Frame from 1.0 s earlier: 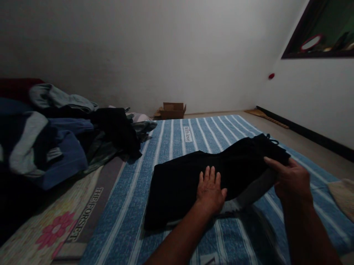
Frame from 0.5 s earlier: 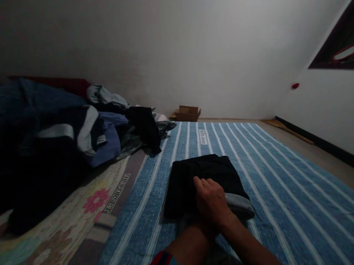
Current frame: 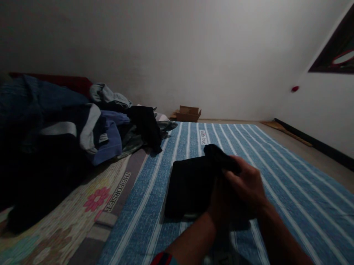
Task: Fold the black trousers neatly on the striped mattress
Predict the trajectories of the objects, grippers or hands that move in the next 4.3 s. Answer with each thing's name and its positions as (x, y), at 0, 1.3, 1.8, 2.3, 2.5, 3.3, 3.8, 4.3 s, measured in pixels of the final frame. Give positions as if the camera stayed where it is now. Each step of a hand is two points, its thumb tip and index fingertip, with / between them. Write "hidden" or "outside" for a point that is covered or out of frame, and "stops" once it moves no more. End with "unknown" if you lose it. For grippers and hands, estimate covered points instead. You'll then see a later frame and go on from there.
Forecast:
black trousers with grey stripe: (206, 185) (233, 188) stops
left hand: (245, 193)/(239, 176) (213, 222)/(216, 218) (180, 225)/(177, 218) (176, 219)/(177, 223) (175, 220)/(176, 223) (174, 216)/(174, 221) (175, 209)/(178, 216) (170, 215)/(172, 222)
right hand: (227, 170)/(227, 159) (232, 176)/(237, 179) (194, 165)/(198, 165) (178, 165)/(188, 167) (177, 165)/(187, 165) (176, 168)/(186, 166) (176, 167)/(183, 166) (171, 167)/(177, 166)

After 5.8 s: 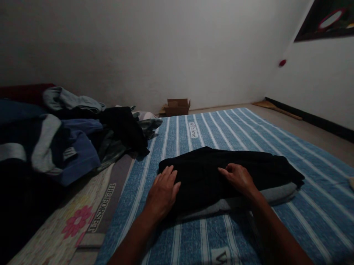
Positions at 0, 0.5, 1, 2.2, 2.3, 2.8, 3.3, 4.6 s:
left hand: (177, 183)/(179, 173) (184, 188)/(182, 174) (185, 189)/(183, 176) unknown
right hand: (220, 168)/(226, 176) (218, 168)/(222, 166) (218, 167)/(225, 173) (217, 169)/(223, 173) (216, 168)/(223, 172) (218, 167)/(225, 172) (220, 165)/(222, 168) (222, 169)/(223, 171)

